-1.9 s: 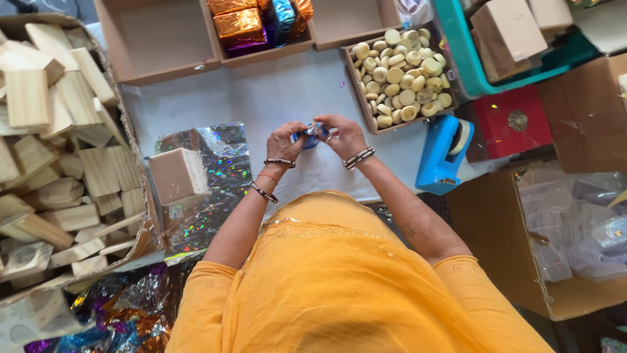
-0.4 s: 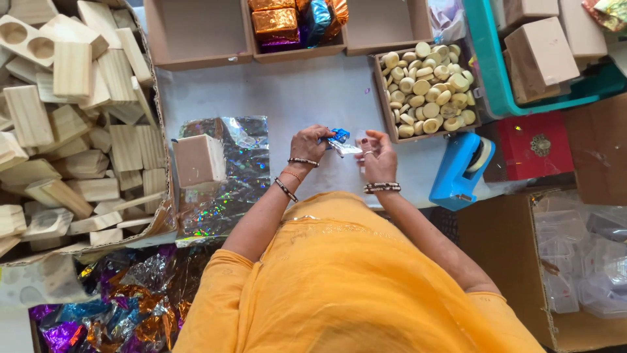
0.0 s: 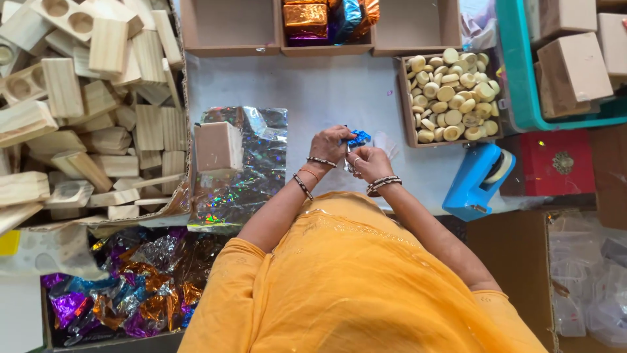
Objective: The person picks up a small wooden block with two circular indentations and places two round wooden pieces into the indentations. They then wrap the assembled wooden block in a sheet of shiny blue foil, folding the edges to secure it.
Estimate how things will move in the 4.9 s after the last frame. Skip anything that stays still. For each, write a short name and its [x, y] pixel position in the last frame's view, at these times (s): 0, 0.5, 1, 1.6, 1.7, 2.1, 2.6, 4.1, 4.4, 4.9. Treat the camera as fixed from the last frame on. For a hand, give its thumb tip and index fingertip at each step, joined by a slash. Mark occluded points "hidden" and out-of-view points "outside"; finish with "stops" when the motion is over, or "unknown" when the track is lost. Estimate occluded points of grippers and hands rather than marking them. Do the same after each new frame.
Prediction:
silver and blue foil scrap: [350, 164] [334, 169] [384, 108] [372, 70] stops
right hand: [348, 154]/[352, 160] [339, 170]/[342, 178] [397, 143]/[407, 135] [358, 139]/[356, 131] [358, 138]/[357, 131] [356, 138]/[359, 132] [355, 141]/[355, 134] [355, 139]/[357, 133] [359, 140]/[356, 133] [355, 142]/[352, 135]

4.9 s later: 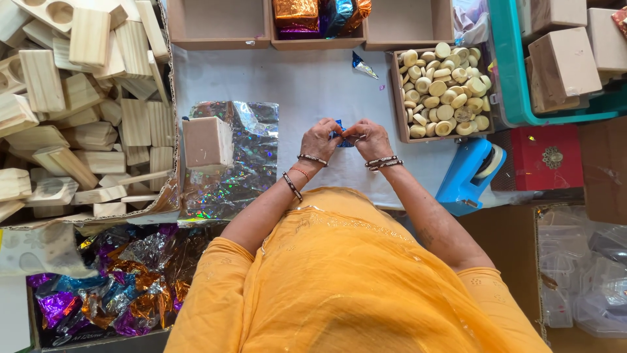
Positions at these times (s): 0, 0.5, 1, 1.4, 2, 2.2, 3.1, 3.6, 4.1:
right hand: [348, 139]/[345, 133] [344, 144]/[350, 134] [370, 155]/[369, 147] [437, 192]/[435, 189] [484, 203]/[484, 204] [481, 202]/[480, 203] [472, 216]/[470, 219] [469, 214]/[468, 217] [419, 193]/[417, 193]

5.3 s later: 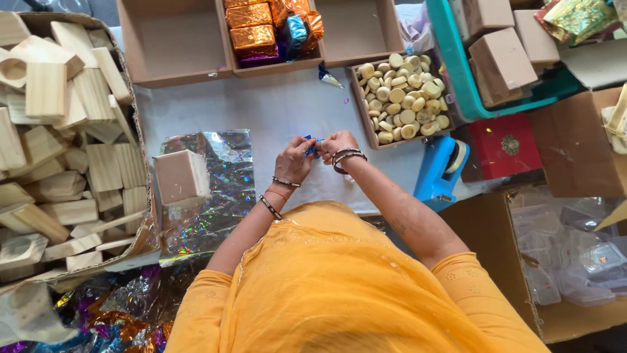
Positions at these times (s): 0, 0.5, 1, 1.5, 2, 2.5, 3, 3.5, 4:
left hand: [314, 154]/[315, 140] [310, 152]/[312, 139] [311, 152]/[312, 138] [297, 151]/[292, 132] [290, 154]/[286, 147] [302, 162]/[299, 148] [310, 157]/[310, 151] [312, 155]/[308, 143] [310, 158]/[308, 155]
right hand: [318, 143]/[323, 146] [314, 145]/[327, 156] [320, 153]/[328, 156] [328, 168]/[330, 173] [319, 151]/[320, 142] [314, 162]/[314, 142] [323, 162]/[314, 138] [321, 157]/[314, 145] [319, 152]/[317, 148]

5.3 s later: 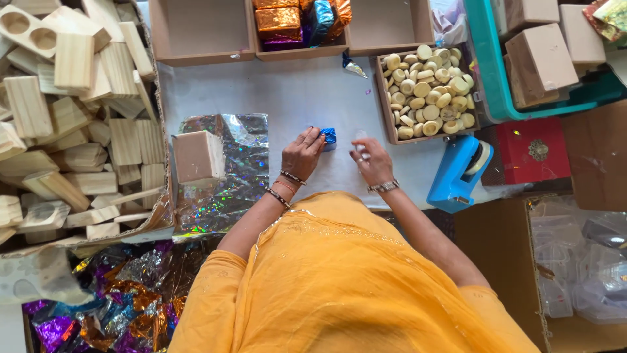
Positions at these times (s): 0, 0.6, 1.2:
right hand: [351, 154]/[354, 144] [471, 191]/[476, 192] [479, 189]/[474, 192]

